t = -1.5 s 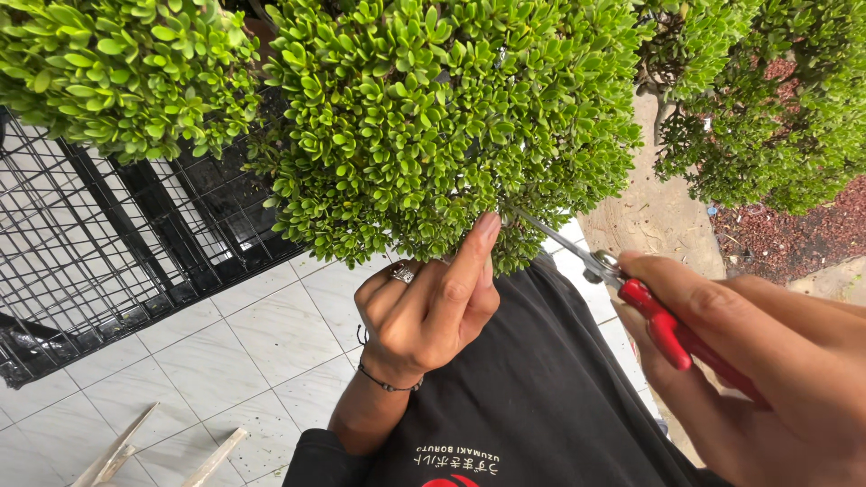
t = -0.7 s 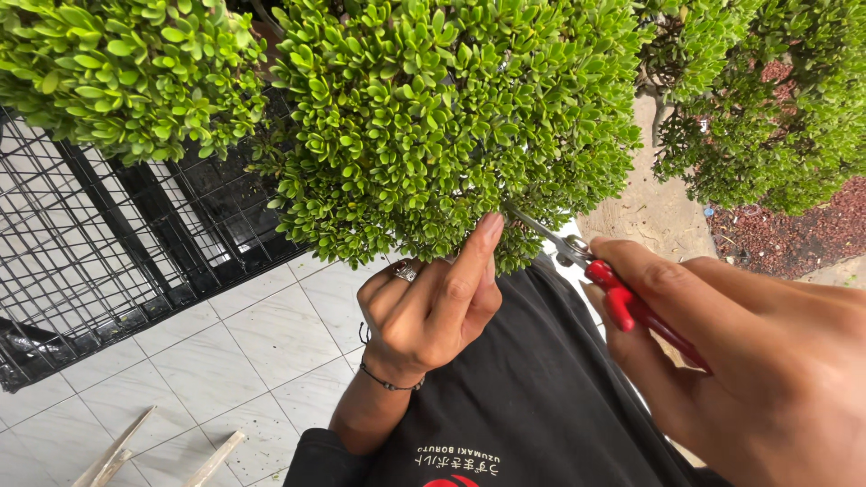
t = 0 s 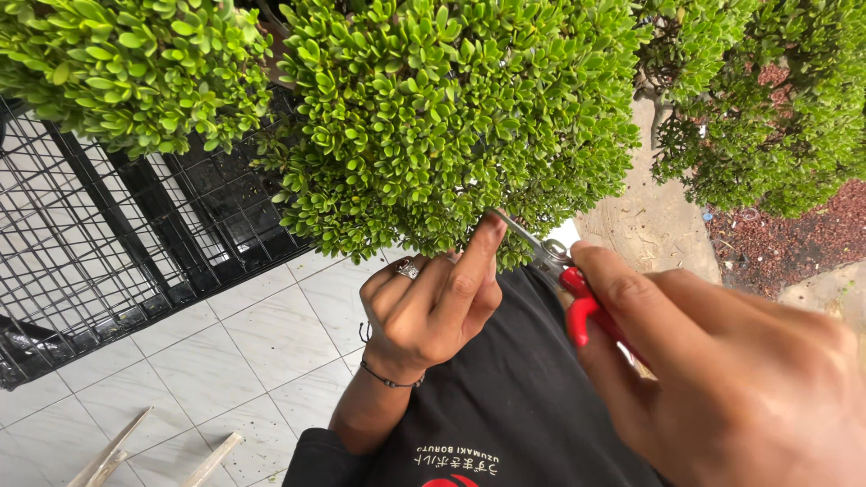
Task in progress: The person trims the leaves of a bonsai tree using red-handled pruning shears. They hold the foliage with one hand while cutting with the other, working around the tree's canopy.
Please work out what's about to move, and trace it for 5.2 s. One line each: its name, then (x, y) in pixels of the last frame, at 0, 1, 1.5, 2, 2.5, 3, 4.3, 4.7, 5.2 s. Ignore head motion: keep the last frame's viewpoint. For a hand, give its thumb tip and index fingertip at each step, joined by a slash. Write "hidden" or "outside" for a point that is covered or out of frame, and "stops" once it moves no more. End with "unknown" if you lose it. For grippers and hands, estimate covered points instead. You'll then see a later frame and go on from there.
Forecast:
red-handled pruning shears: (574, 280) (552, 304) (558, 301) (558, 302) (554, 302) (556, 293) (750, 332) (634, 350) (592, 338)
left hand: (475, 260)/(492, 229) (475, 276)/(476, 241) (477, 261)/(482, 223) (479, 270)/(482, 227) (469, 264)/(482, 229) (481, 272)/(500, 227) (421, 292)/(410, 265) (462, 289)/(437, 267) (471, 294)/(442, 246)
right hand: (588, 296)/(575, 241) (584, 308)/(567, 268) (574, 316)/(569, 271) (565, 299)/(567, 266) (558, 311)/(563, 270) (555, 304)/(568, 267) (751, 341)/(727, 310) (626, 349)/(630, 333) (591, 348)/(595, 327)

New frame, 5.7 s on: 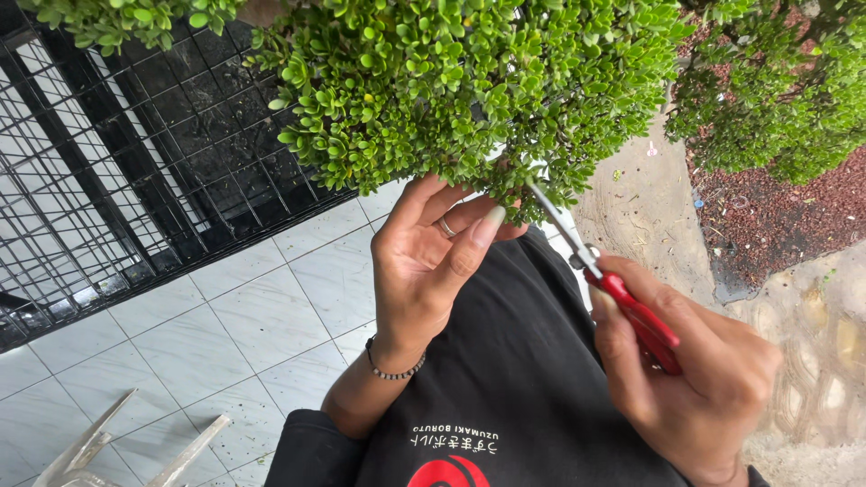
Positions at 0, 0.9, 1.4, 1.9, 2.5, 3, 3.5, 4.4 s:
red-handled pruning shears: (608, 281) (665, 218) (649, 205) (644, 206) (643, 209) (642, 208) (636, 211) (647, 213)
left hand: (489, 231)/(459, 179) (520, 211)/(475, 181) (515, 207)/(485, 159) (514, 210)/(487, 162) (515, 212)/(489, 162) (514, 216)/(488, 163) (514, 212)/(489, 162) (516, 213)/(490, 174)
right hand: (609, 291)/(605, 269) (671, 249)/(652, 187) (654, 234)/(633, 179) (643, 224)/(632, 184) (642, 223)/(634, 184) (635, 222)/(624, 179) (631, 225)/(621, 182) (641, 228)/(632, 185)

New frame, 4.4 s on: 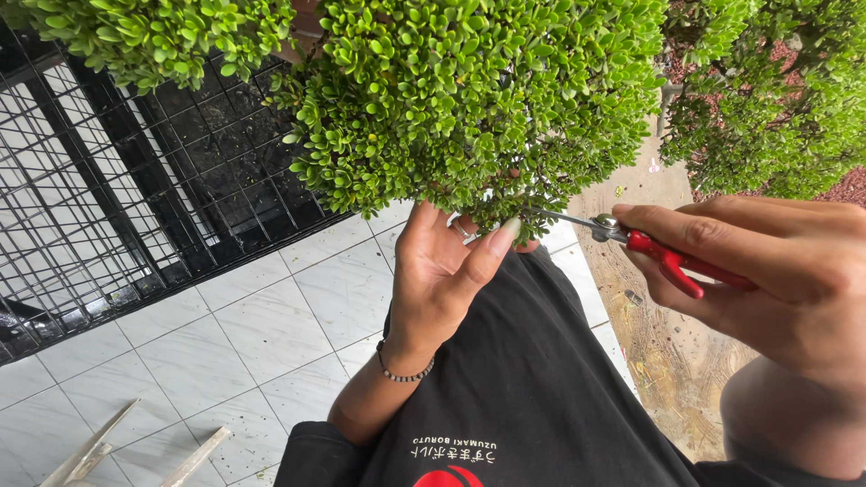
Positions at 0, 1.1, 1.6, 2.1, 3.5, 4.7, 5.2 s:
red-handled pruning shears: (635, 239) (650, 298) (672, 280) (638, 249) (742, 188) (789, 188) (797, 162)
left hand: (511, 236)/(487, 200) (420, 217)/(476, 179) (419, 262)/(485, 207) (418, 260)/(483, 205) (564, 261)/(568, 242) (652, 119)/(647, 105) (691, 155)/(660, 177)
right hand: (629, 253)/(620, 213) (645, 310)/(641, 290) (670, 292)/(657, 272) (636, 256)/(630, 232) (738, 202)/(742, 167) (789, 193)/(786, 174) (797, 171)/(785, 148)

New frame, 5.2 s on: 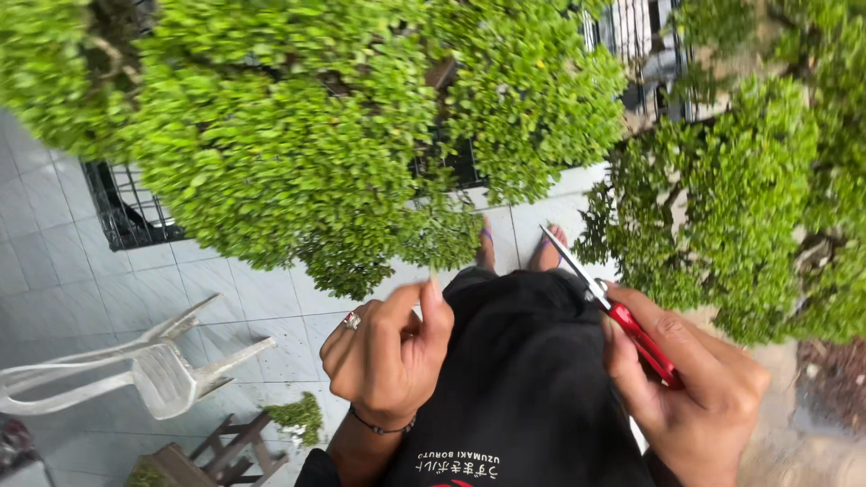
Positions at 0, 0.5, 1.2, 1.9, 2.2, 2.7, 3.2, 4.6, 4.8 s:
red-handled pruning shears: (616, 311) (587, 310) (574, 311) (610, 266) (613, 250) (596, 257) (594, 270) (388, 336) (389, 334)
left hand: (432, 284)/(415, 292) (377, 348)/(379, 295) (340, 256)/(322, 230) (338, 221)/(325, 175) (309, 247)/(321, 231) (293, 270)/(312, 237) (269, 299)/(291, 246) (255, 230)/(232, 231) (247, 235)/(221, 230)
right hand: (610, 320)/(613, 293) (582, 327)/(580, 301) (563, 315)/(575, 287) (599, 272)/(607, 242) (600, 253)/(610, 222) (582, 261)/(589, 229) (577, 274)/(598, 235) (383, 343)/(385, 310) (390, 338)/(393, 313)

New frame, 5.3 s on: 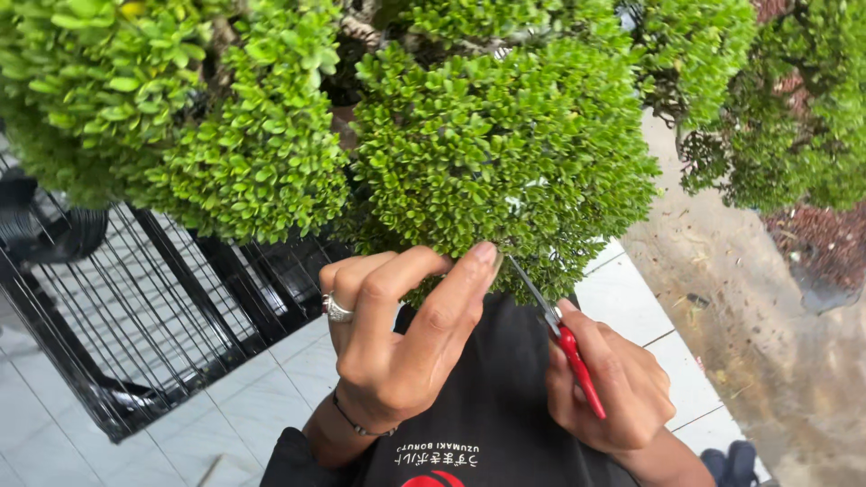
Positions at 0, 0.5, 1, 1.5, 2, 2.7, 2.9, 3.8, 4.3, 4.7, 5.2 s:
red-handled pruning shears: (566, 337) (554, 342) (551, 345) (549, 348) (603, 368) (721, 345) (743, 329) (768, 291) (782, 266) (788, 234) (737, 288)
left hand: (491, 257)/(484, 251) (493, 265)/(490, 251) (490, 265)/(486, 251) (485, 268)/(488, 259) (504, 275)/(519, 272) (512, 252)/(511, 249) (514, 258)/(507, 253) (523, 278)/(501, 268) (468, 351)/(458, 357) (427, 349)/(462, 342) (469, 328)/(437, 339)
right hand: (560, 342)/(575, 315) (546, 347)/(564, 322) (545, 352)/(561, 322) (549, 353)/(560, 328) (596, 377)/(605, 345) (715, 344)/(711, 315) (733, 335)/(724, 302) (763, 289)/(727, 332) (777, 267)/(723, 285) (784, 235)/(746, 215) (732, 293)/(712, 262)

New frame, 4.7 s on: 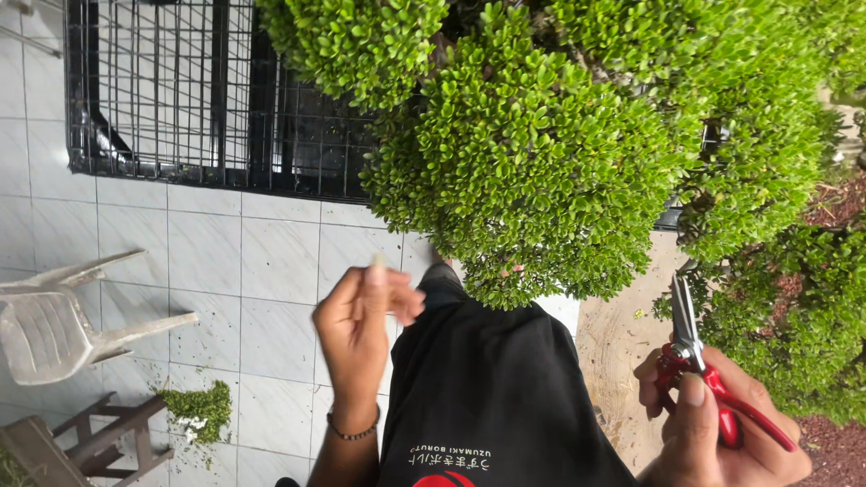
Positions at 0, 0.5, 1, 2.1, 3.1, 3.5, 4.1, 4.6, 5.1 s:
red-handled pruning shears: (697, 372) (632, 385) (519, 378) (436, 307) (443, 313) (448, 314) (461, 307) (456, 326) (517, 378)
left hand: (378, 268)/(408, 286) (421, 274)/(391, 266) (383, 241)/(369, 173) (372, 209)/(373, 201) (384, 205)/(404, 187) (388, 203)/(400, 190) (390, 199)/(408, 187) (385, 199)/(408, 188) (348, 214)/(361, 205)
right hand: (693, 368)/(682, 341) (625, 384)/(631, 358) (513, 377)/(527, 354) (439, 311)/(452, 287) (443, 315)/(457, 296) (445, 314)/(461, 295) (451, 313)/(465, 299) (449, 329)/(458, 312) (511, 371)/(531, 358)

